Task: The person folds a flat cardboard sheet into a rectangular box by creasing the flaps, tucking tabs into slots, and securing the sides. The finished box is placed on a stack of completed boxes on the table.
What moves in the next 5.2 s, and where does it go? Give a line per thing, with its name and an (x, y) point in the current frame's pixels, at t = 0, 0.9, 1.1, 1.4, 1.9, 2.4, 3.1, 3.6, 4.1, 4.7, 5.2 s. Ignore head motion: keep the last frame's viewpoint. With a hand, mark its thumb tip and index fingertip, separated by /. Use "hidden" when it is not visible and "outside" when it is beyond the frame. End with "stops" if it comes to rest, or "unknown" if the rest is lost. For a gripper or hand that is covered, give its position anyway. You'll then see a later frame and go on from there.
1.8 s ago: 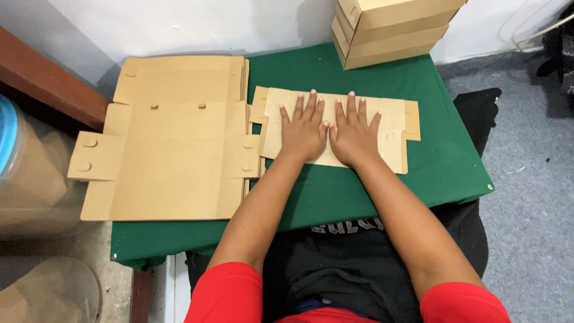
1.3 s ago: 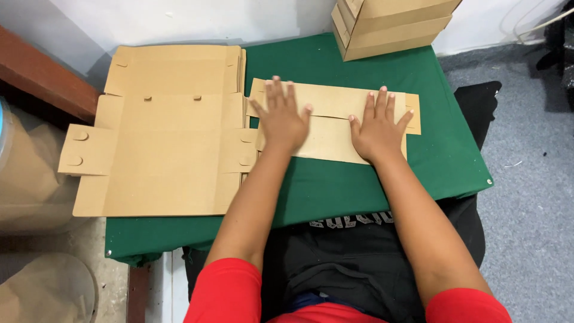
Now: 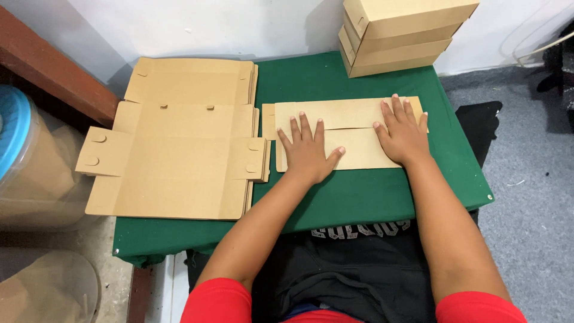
brown cardboard box blank: (345, 134) (335, 140) (329, 143) (329, 144) (324, 143) (328, 144) (326, 142) (323, 144) stops
left hand: (340, 148)/(319, 123) (332, 169)/(319, 137) (325, 157)/(313, 131) (323, 155)/(313, 130) (313, 149)/(305, 128) (308, 140)/(297, 122) (304, 139)/(296, 120) (303, 142)/(294, 124) (346, 158)/(334, 131) (334, 165)/(320, 137) (334, 157)/(331, 134)
right hand: (376, 123)/(384, 104) (355, 131)/(366, 110) (351, 133)/(362, 111) (348, 134)/(361, 110) (315, 148)/(313, 124) (359, 126)/(367, 106) (368, 120)/(378, 99) (319, 142)/(316, 123) (344, 139)/(355, 118) (334, 152)/(340, 129) (334, 149)/(337, 125)

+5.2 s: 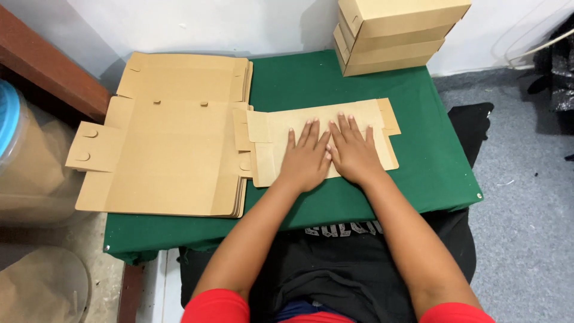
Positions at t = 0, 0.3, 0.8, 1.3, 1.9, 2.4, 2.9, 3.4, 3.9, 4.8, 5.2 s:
brown cardboard box blank: (317, 143) (325, 138) (323, 143) (322, 141) (326, 143) (291, 127) (277, 127) (284, 133) (279, 133) (249, 123) (262, 125)
left hand: (329, 155)/(326, 132) (299, 133)/(281, 116) (305, 143)/(287, 124) (299, 134)/(285, 118) (315, 133)/(293, 100) (262, 114)/(248, 106) (230, 125)/(230, 118) (262, 144)/(233, 119) (197, 153)/(181, 127) (203, 150)/(197, 139) (200, 139)/(209, 134)
right hand: (329, 147)/(333, 124) (368, 127)/(386, 109) (364, 136)/(379, 116) (358, 143)/(368, 119) (361, 141)/(374, 114) (372, 133)/(386, 103) (310, 134)/(331, 96) (324, 143)/(338, 122) (361, 135)/(361, 116) (316, 142)/(322, 127) (322, 150)/(323, 143)

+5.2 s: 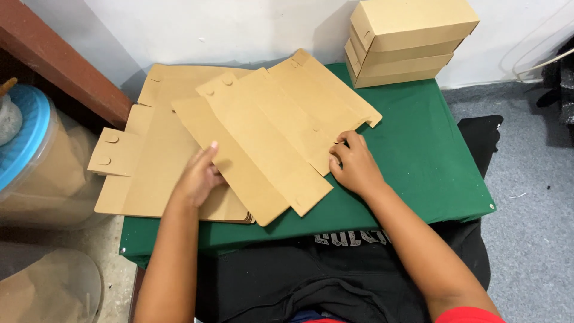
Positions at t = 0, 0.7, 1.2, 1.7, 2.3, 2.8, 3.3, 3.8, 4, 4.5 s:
brown cardboard box blank: (274, 135) (279, 149) (264, 135) (267, 132) (263, 129) (267, 122) (263, 117) stops
left hand: (213, 147)/(220, 143) (199, 144)/(180, 132) (190, 138)/(188, 138) (223, 144)/(201, 120) (339, 156)/(332, 152) (316, 139)/(311, 140) (307, 129)/(303, 129) (298, 133)/(295, 134) (313, 138)/(309, 140) (313, 135)/(308, 137)
right hand: (332, 159)/(333, 153) (343, 134)/(347, 139) (365, 141)/(368, 146) (358, 141)/(360, 141) (350, 136)/(355, 140) (347, 131)/(347, 131) (338, 131)/(339, 136) (338, 131)/(339, 136) (335, 133)/(335, 138) (328, 131)/(329, 136)

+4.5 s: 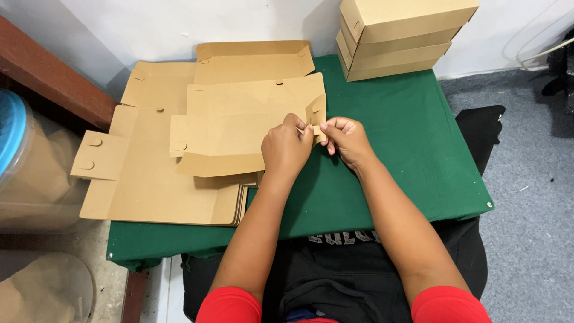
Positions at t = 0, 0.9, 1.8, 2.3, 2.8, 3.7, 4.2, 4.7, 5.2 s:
brown cardboard box blank: (251, 115) (251, 113) (250, 114) (252, 116) (253, 115) (270, 120) (283, 130) (279, 125) (268, 118)
left hand: (306, 130)/(301, 132) (301, 121)/(303, 133) (303, 121)/(302, 133) (300, 127)/(306, 119) (306, 131)/(311, 122) (337, 166)/(337, 146) (283, 115)/(275, 84) (270, 90)/(264, 79) (309, 68)/(325, 33)
right hand: (322, 125)/(323, 131) (320, 124)/(321, 130) (314, 127)/(316, 131) (315, 128)/(317, 132) (314, 134)/(316, 130) (337, 129)/(343, 94) (354, 134)/(344, 103) (344, 120)/(344, 118) (342, 120)/(344, 123)

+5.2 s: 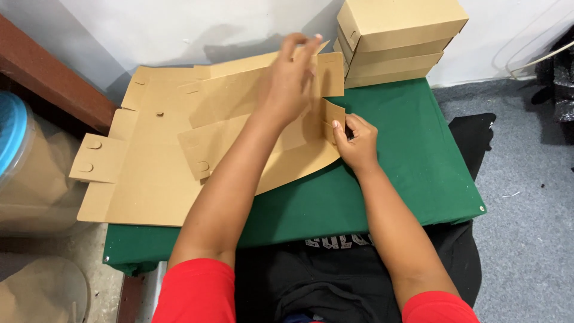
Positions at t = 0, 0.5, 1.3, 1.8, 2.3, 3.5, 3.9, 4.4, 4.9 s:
brown cardboard box blank: (265, 121) (259, 116) (260, 98) (268, 108) (266, 106) (265, 104) (263, 102) (262, 104) (256, 113)
left hand: (303, 73)/(318, 40) (318, 74)/(317, 75) (320, 95)/(322, 86) (317, 118)/(319, 92) (317, 122)/(314, 118) (320, 126)/(319, 119) (322, 132)/(323, 124) (288, 120)/(281, 87) (292, 131)/(272, 114)
right hand: (337, 124)/(339, 126) (341, 120)/(343, 121) (337, 116)/(336, 123) (335, 119)/(333, 125) (336, 119)/(330, 129) (332, 116)/(334, 118) (328, 119)/(329, 121) (326, 125)/(328, 122) (333, 125)/(330, 95)

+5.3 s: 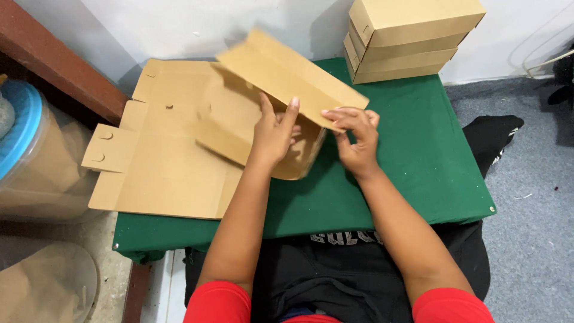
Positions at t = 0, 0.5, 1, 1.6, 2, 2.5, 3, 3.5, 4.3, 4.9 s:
brown cardboard box blank: (274, 108) (270, 62) (267, 97) (260, 122) (257, 124) (248, 128) (251, 131) (244, 137) (261, 137) (258, 142)
left hand: (297, 102)/(263, 98) (265, 111)/(266, 83) (239, 125)/(252, 118) (324, 140)/(321, 130) (315, 151)/(315, 149) (319, 154)/(317, 152) (319, 144)/(318, 142) (316, 132)/(313, 116) (337, 139)/(313, 100) (326, 128)/(321, 118)
right hand: (327, 126)/(332, 129) (333, 126)/(328, 112) (365, 107)/(365, 92) (332, 123)/(329, 122) (340, 118)/(334, 109) (326, 126)/(313, 114) (342, 125)/(341, 124) (326, 131)/(325, 120) (350, 121)/(346, 112) (348, 116)/(346, 108)

